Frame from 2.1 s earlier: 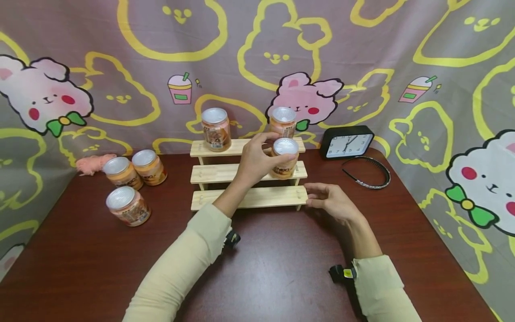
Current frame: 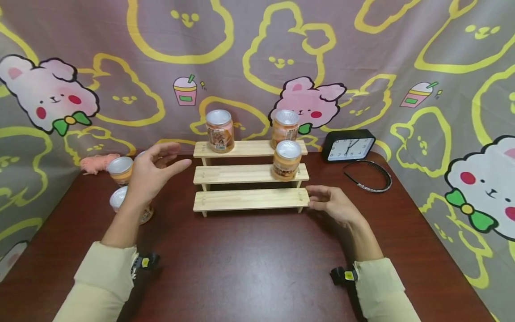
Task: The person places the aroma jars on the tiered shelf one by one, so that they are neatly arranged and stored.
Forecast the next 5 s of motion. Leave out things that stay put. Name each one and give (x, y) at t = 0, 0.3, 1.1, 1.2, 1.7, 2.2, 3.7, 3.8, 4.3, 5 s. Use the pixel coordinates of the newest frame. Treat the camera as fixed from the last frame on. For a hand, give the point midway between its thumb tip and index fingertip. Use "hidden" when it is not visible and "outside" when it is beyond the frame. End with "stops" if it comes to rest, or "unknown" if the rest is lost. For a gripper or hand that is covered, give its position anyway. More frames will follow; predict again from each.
orange jar with pinkish printed label: (129, 205) (129, 205) (129, 205) (129, 205) (129, 205) (132, 207) (139, 196) (141, 195) (150, 189) (164, 180)
left hand: (184, 152) (172, 157) (140, 172) (136, 174) (128, 185) (130, 193) (132, 185) (133, 183) (142, 177) (155, 168)

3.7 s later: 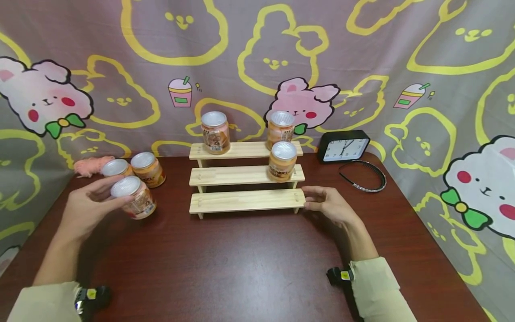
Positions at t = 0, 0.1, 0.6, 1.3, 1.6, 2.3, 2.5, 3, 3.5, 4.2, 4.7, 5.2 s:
orange jar with pinkish printed label: (134, 198) (135, 197) (144, 190) (158, 182) (168, 177) (189, 173) (195, 171) (205, 169) (216, 166) stops
left hand: (127, 187) (128, 185) (136, 179) (150, 169) (161, 165) (184, 159) (191, 157) (202, 156) (214, 154) (217, 152) (215, 151) (200, 153)

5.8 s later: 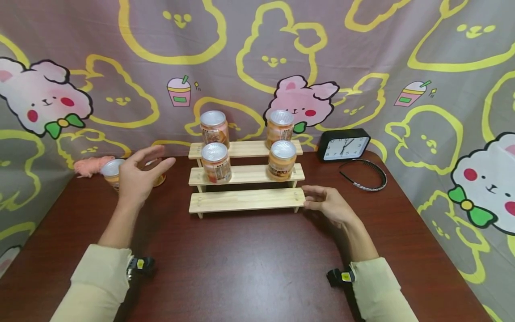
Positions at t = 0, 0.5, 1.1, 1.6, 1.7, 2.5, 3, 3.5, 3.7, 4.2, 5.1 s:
orange jar with silver lid: (113, 173) (113, 173) (113, 173) (121, 176) (121, 176) (120, 176) (118, 176) (122, 178) (128, 180) (145, 183) (163, 184)
left hand: (166, 152) (138, 157) (110, 160) (117, 163) (117, 163) (118, 165) (116, 164) (117, 167) (122, 170) (139, 172) (159, 175)

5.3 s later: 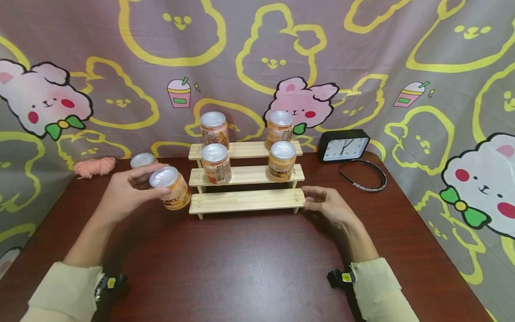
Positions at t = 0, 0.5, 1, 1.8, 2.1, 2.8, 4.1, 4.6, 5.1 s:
orange jar with silver lid: (171, 188) (186, 194) (199, 199) (215, 201) (228, 201) (256, 196) (280, 190) stops
left hand: (165, 178) (183, 183) (197, 189) (216, 193) (229, 193) (257, 188) (285, 183) stops

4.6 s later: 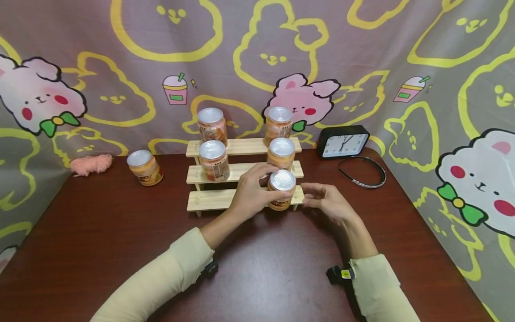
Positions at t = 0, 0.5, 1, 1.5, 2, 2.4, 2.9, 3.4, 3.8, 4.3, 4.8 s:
left hand: (286, 184) (286, 183) (281, 183) (257, 186) (233, 181) (208, 173) (176, 156) (150, 148) (143, 148) (140, 153) (142, 156)

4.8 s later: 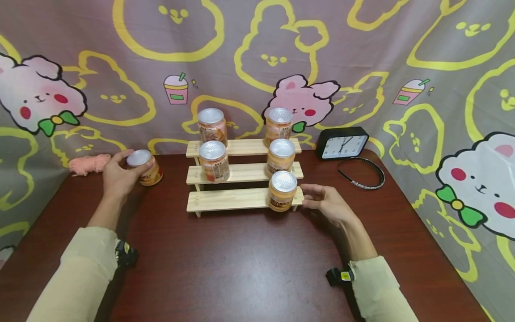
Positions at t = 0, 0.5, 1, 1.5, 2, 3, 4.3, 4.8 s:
orange jar with silver lid: (145, 168) (143, 169) (142, 168) (145, 169) (151, 170) (175, 178) (204, 196) (212, 196)
left hand: (141, 156) (138, 156) (137, 155) (137, 155) (144, 156) (165, 166) (200, 186) (206, 187)

